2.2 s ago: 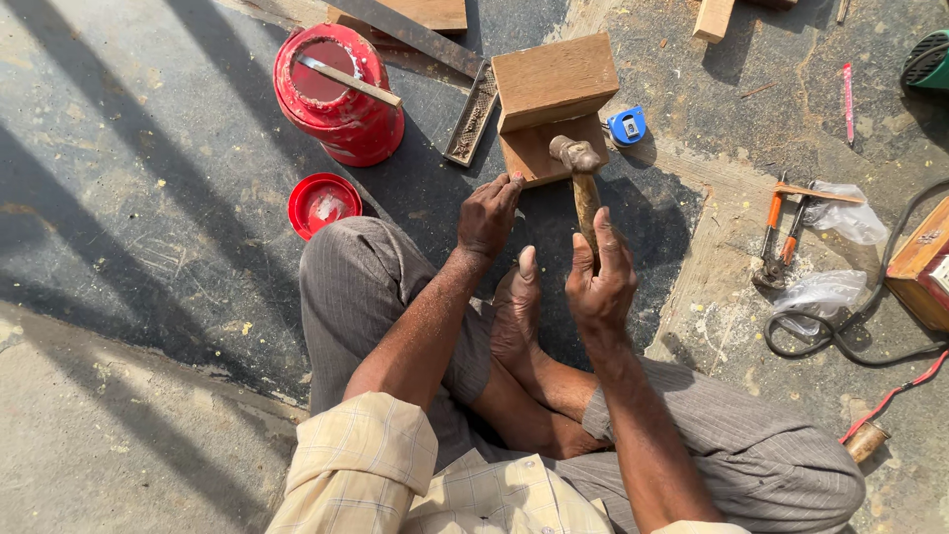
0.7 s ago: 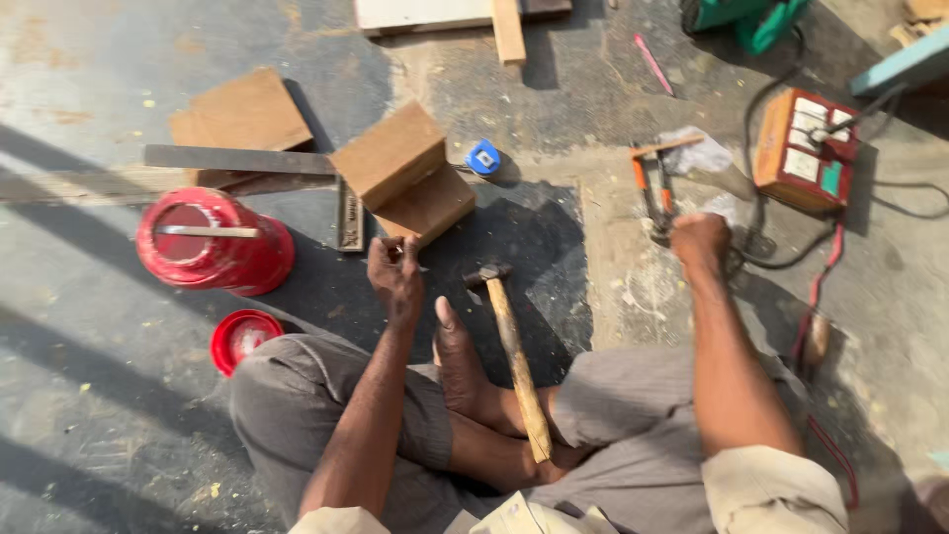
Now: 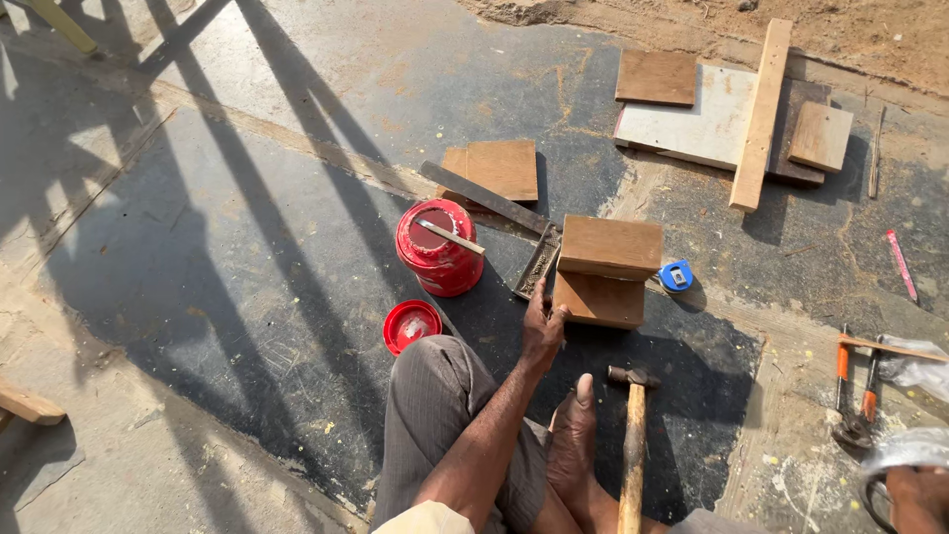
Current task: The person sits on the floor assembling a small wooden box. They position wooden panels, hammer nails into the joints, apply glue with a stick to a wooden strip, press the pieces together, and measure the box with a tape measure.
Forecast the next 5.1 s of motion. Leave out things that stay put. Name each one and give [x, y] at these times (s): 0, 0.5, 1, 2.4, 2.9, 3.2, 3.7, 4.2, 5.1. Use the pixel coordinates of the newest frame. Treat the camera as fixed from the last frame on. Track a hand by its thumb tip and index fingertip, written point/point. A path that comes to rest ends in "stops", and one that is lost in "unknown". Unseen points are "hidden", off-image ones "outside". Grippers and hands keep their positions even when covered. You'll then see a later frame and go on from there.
small wooden box: [607, 270] [585, 285] [590, 279] [607, 276] [608, 271] [608, 269] [598, 275] stops
small clear plastic bag: [910, 449] [898, 467] [898, 467] [878, 444] [882, 446] stops
left hand: [566, 299]/[546, 269] [565, 323]/[557, 295] [570, 321]/[560, 292] [569, 308]/[561, 281] [569, 303]/[559, 276] [567, 301]/[555, 273] [565, 313]/[556, 286] [560, 316]/[545, 284] [618, 317]/[615, 311]
right hand: [895, 439]/[892, 434] outside [921, 392]/[944, 377] [838, 419]/[847, 421] [794, 368]/[811, 375] [717, 330]/[729, 335] [629, 352]/[628, 322] [609, 298]/[617, 297] [612, 302]/[614, 300]

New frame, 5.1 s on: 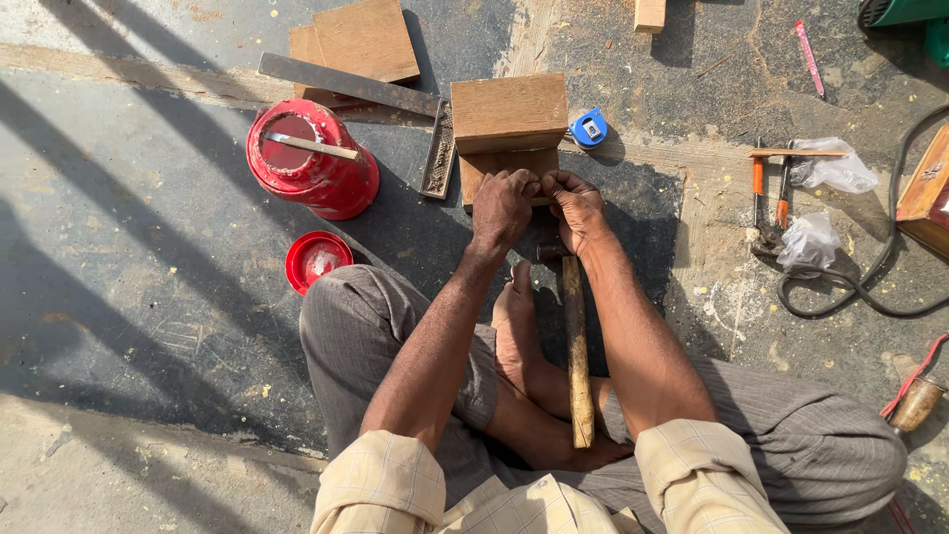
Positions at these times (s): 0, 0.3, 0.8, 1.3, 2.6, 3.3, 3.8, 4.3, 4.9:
wooden-handled hammer: [575, 338] [575, 338] [575, 338] [575, 338] [565, 227] [570, 229] [560, 237] [576, 249] [564, 214]
left hand: [542, 176]/[537, 170] [494, 172]/[498, 166] [509, 174]/[508, 170] [525, 184]/[522, 182] [514, 194]/[514, 189] [515, 191]/[517, 185] [512, 190]/[516, 187] [505, 197]/[515, 187] [495, 144]/[476, 167]
right hand: [530, 159]/[533, 156] [532, 164]/[538, 159] [529, 165]/[536, 163] [525, 165]/[531, 162] [564, 241]/[573, 207] [564, 239]/[574, 204] [559, 242]/[569, 206] [566, 248]/[573, 211] [566, 232]/[577, 193]

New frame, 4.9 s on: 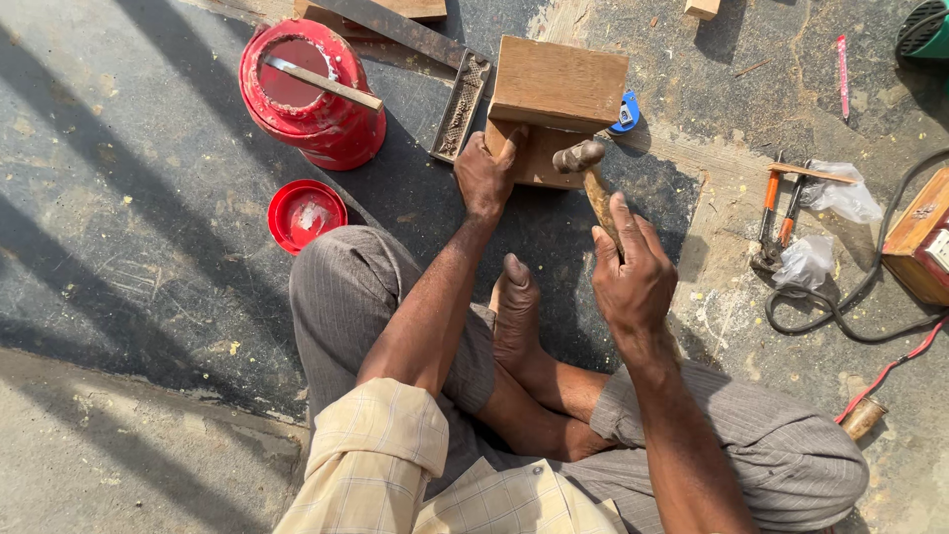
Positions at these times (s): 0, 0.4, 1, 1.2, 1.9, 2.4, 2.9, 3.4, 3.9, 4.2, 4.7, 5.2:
small wooden box: [553, 110] [552, 108] [546, 113] [545, 112] [546, 114] [545, 115] [543, 112] [538, 106] [545, 107] [546, 108] [547, 110] [553, 142]
wooden-handled hammer: [607, 220] [587, 235] [599, 222] [591, 232] [596, 236] [593, 240] [599, 331] [599, 331] [599, 331] [599, 331] [599, 331] [608, 226]
orange-handled pincers: [778, 217] [778, 217] [778, 217] [778, 217] [778, 217] [778, 217] [778, 217] [772, 209] [690, 223] [648, 189] [679, 240] [679, 240]
left hand: [528, 124]/[499, 143] [529, 123]/[499, 143] [526, 123]/[499, 147] [525, 124]/[498, 147] [527, 126]/[498, 148] [526, 123]/[497, 146] [521, 118]/[493, 139] [515, 104]/[496, 131] [516, 114]/[498, 135] [517, 117]/[498, 138] [524, 122]/[501, 140] [536, 114]/[503, 122]
right hand: [594, 233]/[614, 195] [580, 236]/[597, 208] [579, 234]/[597, 205] [574, 236]/[592, 204] [581, 235]/[596, 205] [574, 242]/[587, 214] [600, 277]/[599, 271] [739, 208]/[799, 174] [701, 212]/[692, 185] [624, 194]/[625, 193] [616, 236]/[673, 197] [600, 236]/[620, 197]

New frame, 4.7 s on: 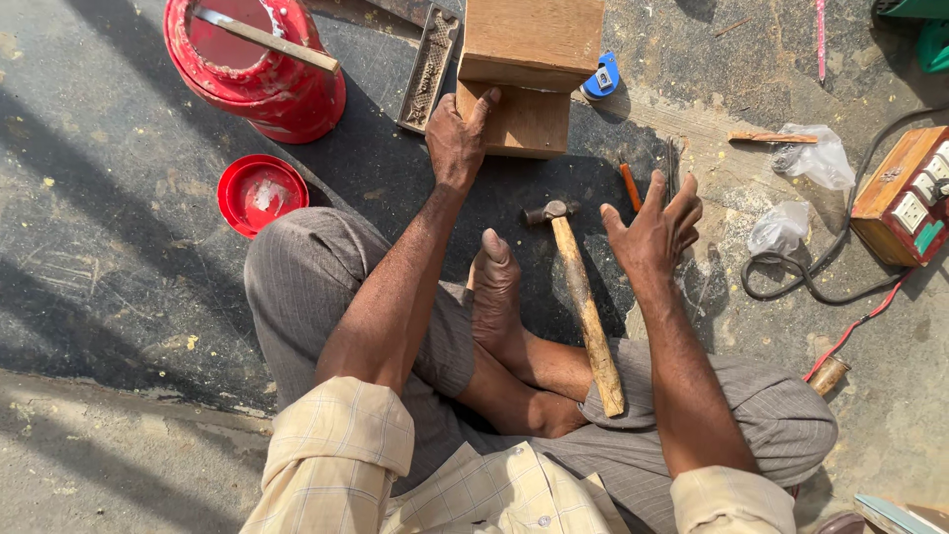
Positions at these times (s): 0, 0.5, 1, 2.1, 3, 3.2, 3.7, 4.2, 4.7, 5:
small wooden box: [526, 71] [533, 107] [532, 113] [537, 102] [567, 199] [575, 207] [568, 184] [554, 173] [539, 138] [527, 156]
wooden-handled hammer: [584, 306] [594, 198] [590, 205] [620, 211] [671, 322] stops
left hand: [501, 85]/[476, 105] [515, 76]/[478, 86] [512, 77]/[477, 85] [513, 80]/[479, 100] [537, 233]/[568, 244] [557, 247]/[528, 231] [582, 100]/[565, 121] [501, 163]/[475, 127] [492, 129]/[486, 55] [504, 141]/[487, 106]
right hand: [599, 208]/[658, 166] [585, 209]/[606, 166] [577, 213]/[596, 175] [596, 221]/[615, 189] [627, 226]/[642, 180] [628, 216]/[639, 176] [606, 173]/[617, 135] [609, 179]/[607, 146] [579, 112]/[581, 75] [610, 100]/[608, 78]

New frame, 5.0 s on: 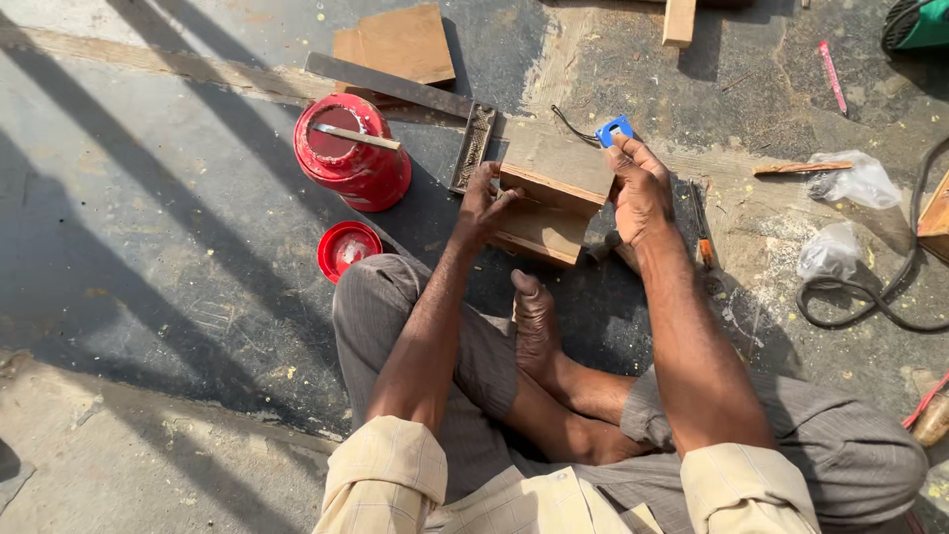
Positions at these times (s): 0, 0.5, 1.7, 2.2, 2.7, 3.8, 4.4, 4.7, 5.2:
small wooden box: [549, 193] [551, 176] [557, 176] [553, 172] [552, 167] [561, 173] [561, 187] stops
left hand: [529, 184]/[514, 158] [515, 186]/[515, 166] [514, 179]/[522, 155] [488, 163]/[516, 152] [489, 163]/[510, 157] [526, 148]/[522, 152] [537, 161]/[527, 160] [528, 157]/[524, 173] [538, 161]/[530, 169]
right hand: [608, 135]/[607, 120] [574, 246]/[594, 216] [575, 251]/[570, 205] [576, 252]/[573, 204] [570, 256]/[564, 208] [587, 160]/[626, 125] [590, 174]/[627, 138] [601, 178]/[625, 142] [620, 176]/[624, 149]

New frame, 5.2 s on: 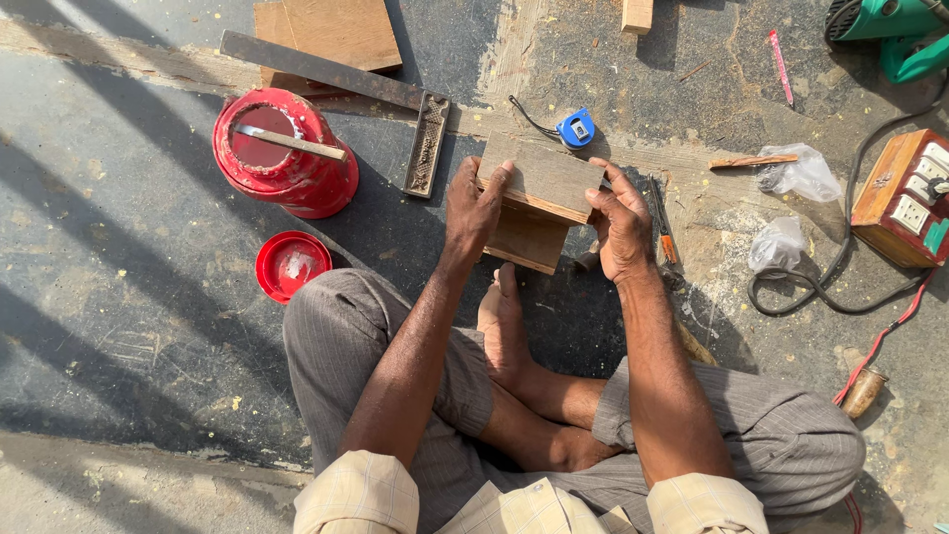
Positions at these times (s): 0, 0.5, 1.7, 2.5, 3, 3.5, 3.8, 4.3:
small wooden box: [537, 200] [537, 196] [522, 199] [532, 215] [518, 193] [523, 179] [526, 202] [526, 192]
blue tape measure: [577, 129] [575, 125] [512, 206] [682, 287] [661, 273] [642, 260] [616, 271] [615, 251]
left hand: [506, 168]/[496, 175] [492, 164]/[502, 165] [487, 188]/[500, 193] [499, 195]/[501, 171] [499, 152]/[492, 148] [498, 147]/[502, 129] [487, 182]/[495, 158] [490, 177]/[494, 149]
right hand: [594, 187]/[595, 155] [537, 142]/[556, 93] [501, 223]/[518, 199] [657, 290]/[662, 273] unknown

